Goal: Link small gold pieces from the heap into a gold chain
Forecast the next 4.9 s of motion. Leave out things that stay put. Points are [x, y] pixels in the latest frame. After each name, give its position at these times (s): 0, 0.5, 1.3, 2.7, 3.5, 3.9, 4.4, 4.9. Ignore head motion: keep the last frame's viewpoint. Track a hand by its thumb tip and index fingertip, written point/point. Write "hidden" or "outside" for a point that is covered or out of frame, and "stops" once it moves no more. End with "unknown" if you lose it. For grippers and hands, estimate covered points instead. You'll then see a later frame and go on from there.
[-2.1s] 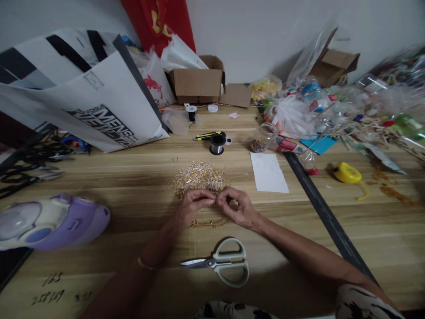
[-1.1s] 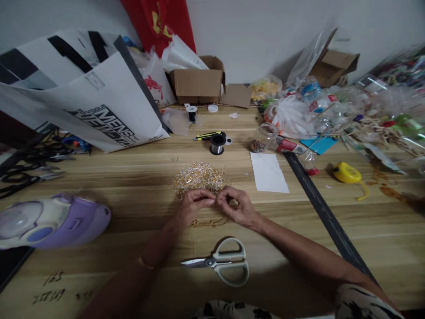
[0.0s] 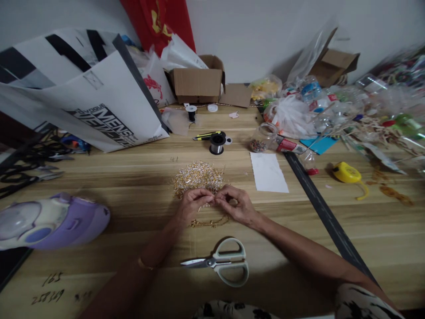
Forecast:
right hand: [217, 201]/[217, 203] [216, 200]/[216, 201] [219, 205]/[216, 203] [220, 201]/[217, 201] [223, 198]/[220, 197] [221, 206]/[215, 192] [218, 201]/[216, 200] [220, 196]/[220, 198]

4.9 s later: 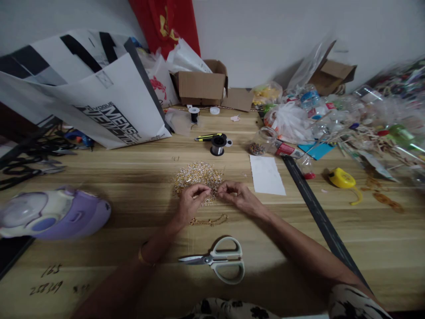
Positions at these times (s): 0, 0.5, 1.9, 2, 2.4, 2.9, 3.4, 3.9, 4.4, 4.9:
small gold link piece: [212, 190] [216, 196] [211, 194] [210, 194] [209, 193] [208, 192] [212, 188] [213, 187] [213, 194] [212, 199]
left hand: [210, 191]/[210, 192] [218, 199]/[220, 198] [212, 194]/[211, 200] [211, 194]/[211, 199] [211, 194]/[210, 199] [209, 192]/[208, 197] [214, 189]/[212, 195] [215, 189]/[212, 194] [215, 195]/[212, 200] [213, 201]/[213, 204]
right hand: [219, 195]/[219, 197] [217, 196]/[218, 199] [228, 182]/[225, 183] [227, 182]/[225, 183] [226, 182]/[226, 182] [227, 182]/[227, 184] [230, 179]/[230, 182] [229, 188]/[230, 192] [236, 198]/[238, 203] [234, 209]/[237, 213]

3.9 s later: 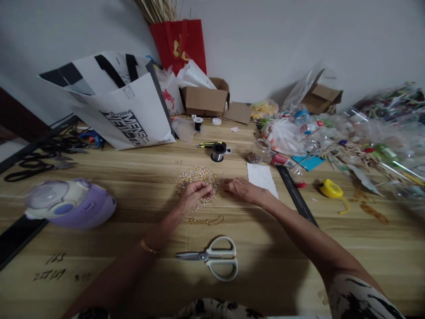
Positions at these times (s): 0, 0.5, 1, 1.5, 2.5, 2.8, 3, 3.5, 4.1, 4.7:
small gold link piece: [212, 187] [212, 194] [210, 199] [211, 200] [210, 199] [211, 199] [210, 199] [210, 199] [210, 201] [214, 198]
left hand: [214, 188]/[211, 193] [214, 194]/[211, 199] [211, 200]/[212, 203] [212, 201]/[212, 204] [209, 199]/[209, 202] [211, 199]/[210, 202] [210, 199]/[210, 202] [209, 199]/[208, 203] [208, 200]/[207, 204] [203, 188]/[204, 190]
right hand: [226, 191]/[228, 194] [232, 199]/[235, 205] [231, 210]/[233, 214] [211, 208]/[209, 196] [210, 203]/[212, 203] [210, 202]/[211, 202] [211, 202]/[212, 202] [212, 200]/[213, 204] [211, 202]/[213, 205] [216, 200]/[216, 203]

